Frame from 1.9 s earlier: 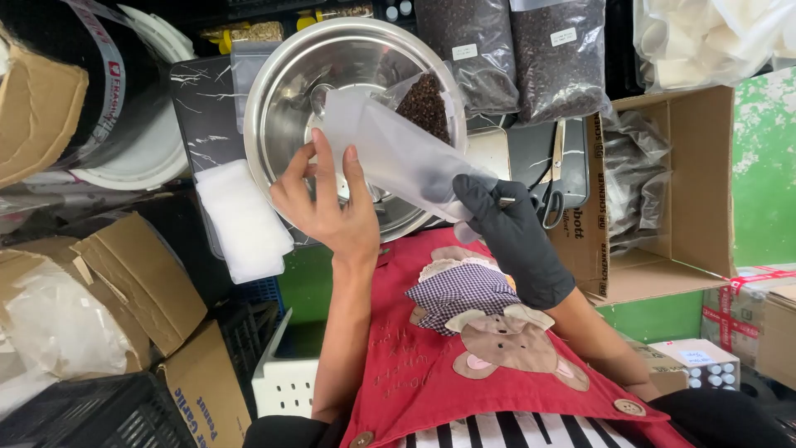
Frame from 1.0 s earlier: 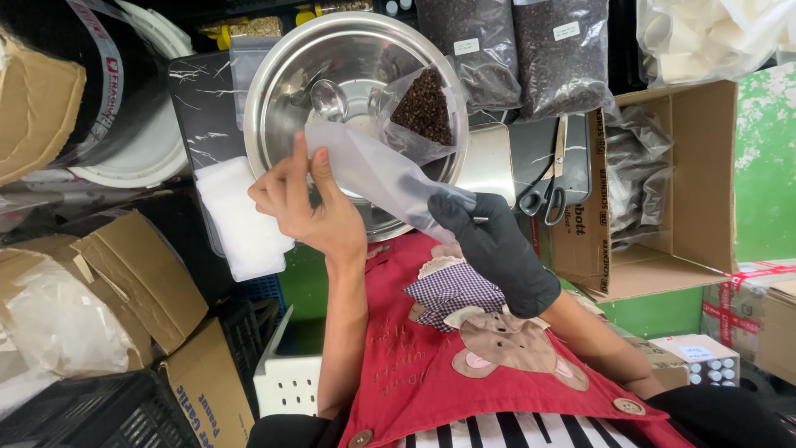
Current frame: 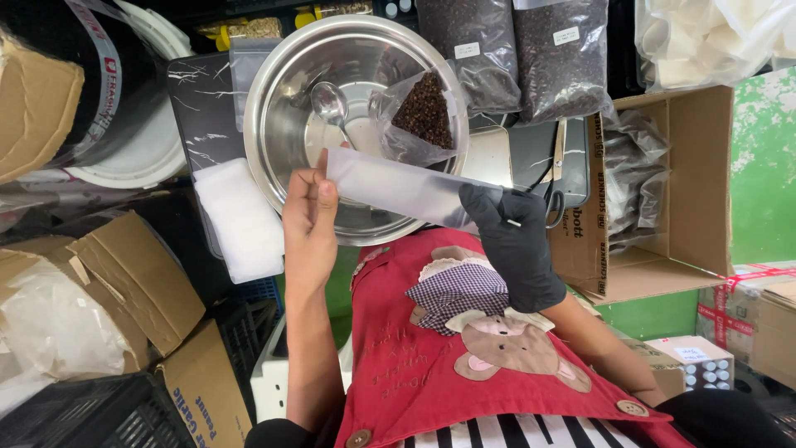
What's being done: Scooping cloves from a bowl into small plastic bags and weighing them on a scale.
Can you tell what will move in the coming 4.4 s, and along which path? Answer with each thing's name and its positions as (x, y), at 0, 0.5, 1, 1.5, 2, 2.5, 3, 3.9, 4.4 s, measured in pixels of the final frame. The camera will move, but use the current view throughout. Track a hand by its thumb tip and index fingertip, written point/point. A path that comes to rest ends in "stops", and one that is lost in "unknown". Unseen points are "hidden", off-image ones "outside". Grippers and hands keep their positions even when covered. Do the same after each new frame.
small frosted plastic pouch: (404, 189) (400, 191) (389, 295) (382, 294) (376, 195) (391, 191) (396, 195) (406, 172) (401, 177)
metal spoon with patterned handle: (510, 223) (503, 219) (479, 214) (462, 242) (534, 120) (457, 101) (466, 147) (472, 101) (452, 113)
left hand: (324, 178)/(333, 188) (325, 184)/(328, 196) (397, 273)/(447, 215) (401, 310)/(448, 272) (331, 166)/(357, 144) (348, 160)/(379, 154) (358, 162)/(385, 157) (357, 141)/(382, 130) (360, 148)/(381, 136)
right hand: (462, 193)/(461, 196) (456, 194)/(455, 208) (420, 275)/(444, 276) (414, 287)/(446, 280) (573, 79)/(524, 106) (464, 125)/(452, 102) (470, 143)/(460, 139) (479, 83)/(473, 101) (469, 87)/(459, 100)

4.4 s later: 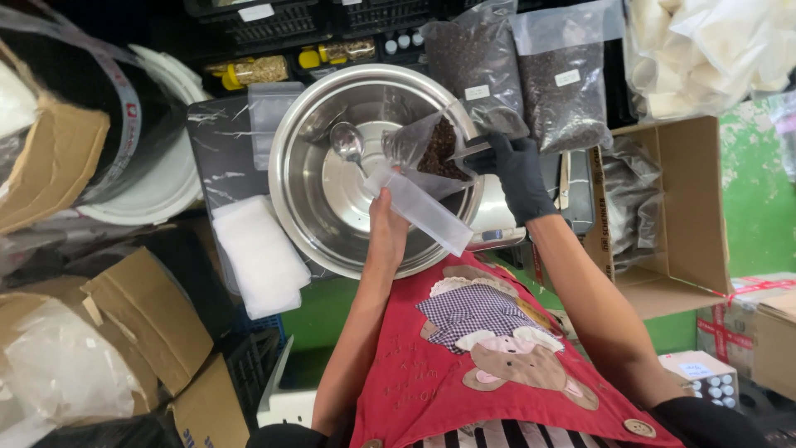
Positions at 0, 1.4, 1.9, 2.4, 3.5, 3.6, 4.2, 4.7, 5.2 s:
small frosted plastic pouch: (420, 210) (411, 173) (400, 174) (400, 194) (402, 188) (402, 187) (394, 175) (420, 168) (405, 183)
metal spoon with patterned handle: (470, 151) (501, 150) (485, 170) (490, 168) (485, 170) (491, 167) (526, 151) (467, 194) (469, 171)
left hand: (383, 185)/(399, 171) (434, 193)/(393, 131) (431, 192)/(382, 138) (419, 202)/(386, 158) (428, 204)/(393, 155) (431, 205)/(393, 155) (421, 193)/(380, 139) (452, 191)/(401, 130) (437, 206)/(392, 146)
right hand: (487, 128)/(476, 138) (533, 129)/(517, 134) (507, 179)/(503, 175) (485, 161)/(493, 169) (502, 160)/(486, 155) (509, 159)/(492, 153) (559, 142)/(546, 142) (480, 204)/(471, 194) (473, 186)/(462, 170)

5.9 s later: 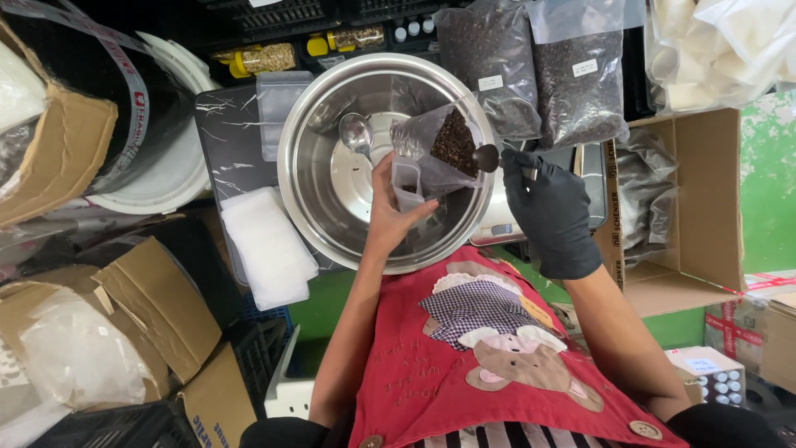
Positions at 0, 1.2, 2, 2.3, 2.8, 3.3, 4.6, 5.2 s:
small frosted plastic pouch: (407, 182) (405, 184) (411, 188) (410, 188) (413, 188) (409, 187) (421, 167) (412, 179)
metal spoon with patterned handle: (505, 164) (483, 161) (504, 157) (495, 169) (504, 163) (521, 149) (464, 193) (476, 172)
left hand: (441, 200)/(395, 148) (434, 201)/(393, 149) (441, 206)/(402, 152) (441, 205)/(402, 151) (445, 209)/(403, 151) (439, 208)/(397, 153) (445, 189)/(402, 130) (439, 203)/(401, 144)
right hand: (512, 160)/(512, 156) (481, 177)/(484, 169) (522, 152)/(511, 157) (511, 159)/(490, 153) (528, 159)/(515, 156) (550, 143)/(533, 139) (480, 208)/(468, 193) (492, 190)/(479, 174)

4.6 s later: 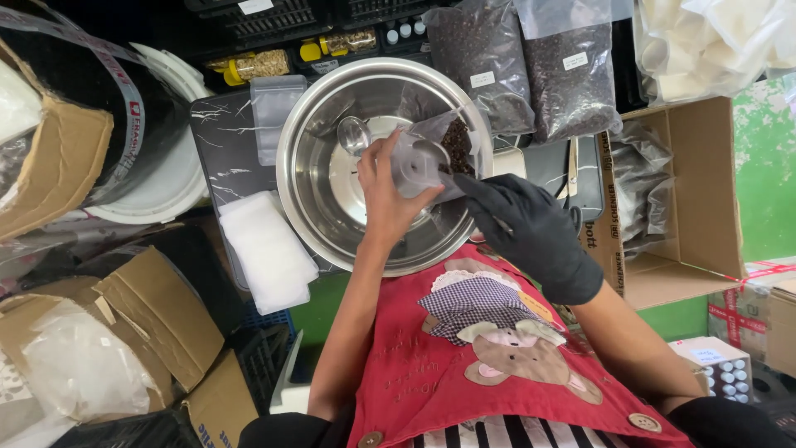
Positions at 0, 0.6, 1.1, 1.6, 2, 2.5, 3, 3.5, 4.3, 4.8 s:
small frosted plastic pouch: (417, 165) (408, 178) (406, 181) (405, 185) (408, 187) (407, 185) (409, 186) (424, 181) (413, 194) (420, 193)
metal spoon with patterned handle: (460, 189) (472, 168) (476, 175) (483, 184) (480, 173) (493, 162) (518, 162) (499, 186) (490, 152) (487, 182)
left hand: (442, 187)/(397, 130) (437, 201)/(397, 144) (437, 200)/(397, 147) (434, 203)/(392, 152) (437, 207)/(396, 152) (437, 204)/(395, 152) (441, 205)/(399, 154) (452, 199)/(406, 145) (440, 210)/(398, 159) (449, 214)/(411, 160)
right hand: (476, 203)/(464, 188) (488, 185)/(475, 170) (494, 193)/(485, 177) (499, 183)/(482, 174) (501, 167)/(483, 163) (523, 163)/(510, 156) (546, 163)/(533, 155) (519, 186)/(507, 169) (506, 176)/(492, 157) (505, 178)/(486, 171)

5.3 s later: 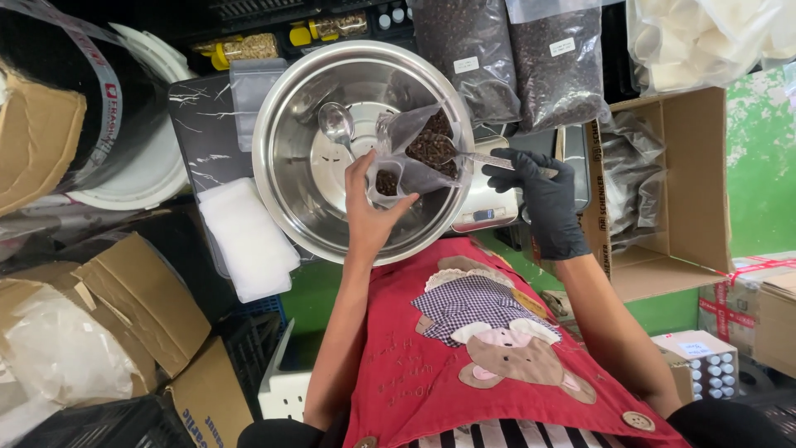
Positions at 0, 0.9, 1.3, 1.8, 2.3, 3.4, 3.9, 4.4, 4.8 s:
small frosted plastic pouch: (387, 182) (384, 164) (382, 174) (395, 178) (392, 181) (377, 184) (430, 172) (548, 171) (519, 180)
metal spoon with patterned handle: (485, 158) (461, 185) (483, 148) (457, 172) (488, 159) (563, 185) (505, 248) (570, 234) (659, 204)
left hand: (415, 194)/(373, 148) (419, 176)/(359, 130) (413, 194)/(365, 142) (423, 201)/(382, 146) (421, 203)/(377, 151) (417, 207)/(355, 146) (423, 243)/(444, 94) (575, 239)/(555, 93) (543, 208)/(520, 142)
right hand: (507, 155)/(498, 148) (494, 218)/(486, 199) (496, 148)/(491, 145) (476, 167)/(459, 163) (512, 151)/(506, 145) (652, 168)/(598, 172) (515, 199)/(506, 201) (583, 169)/(563, 208) (674, 143)/(631, 162)

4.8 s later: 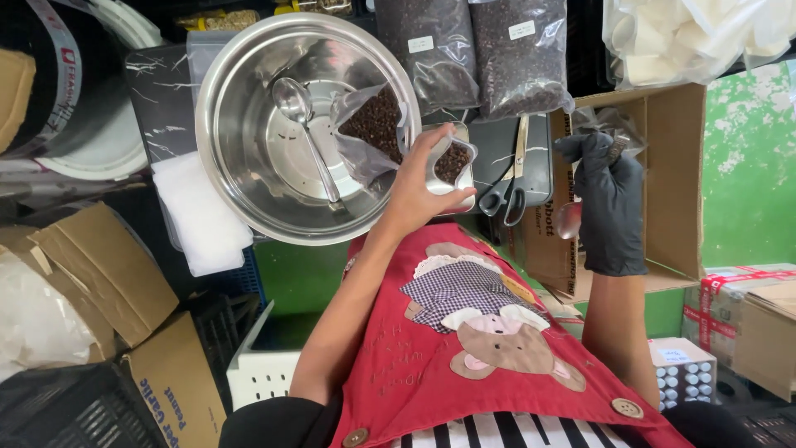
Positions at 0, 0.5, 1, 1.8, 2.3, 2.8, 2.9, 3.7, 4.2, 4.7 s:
small frosted plastic pouch: (451, 163) (456, 164) (456, 163) (301, 173) (316, 152) (316, 155) (317, 155) (329, 146) (331, 167) (446, 168)
metal spoon with patterned handle: (582, 193) (576, 189) (568, 179) (419, 147) (392, 145) (409, 140) (422, 140) (388, 157) (435, 138) (543, 146)
left hand: (476, 194)/(452, 123) (478, 210)/(450, 127) (483, 213)/(457, 117) (347, 189)/(275, 132) (344, 170)/(307, 126) (343, 170)/(304, 123) (344, 171)/(305, 126) (356, 166)/(305, 115) (369, 197)/(314, 125) (457, 197)/(446, 131)
right hand: (596, 129)/(560, 148) (578, 131)/(546, 152) (601, 133)/(560, 147) (410, 155)/(413, 138) (384, 139)/(381, 144) (427, 130)/(405, 130) (441, 129)/(418, 129) (408, 152)/(389, 144) (446, 158)/(436, 149) (576, 155)/(548, 134)

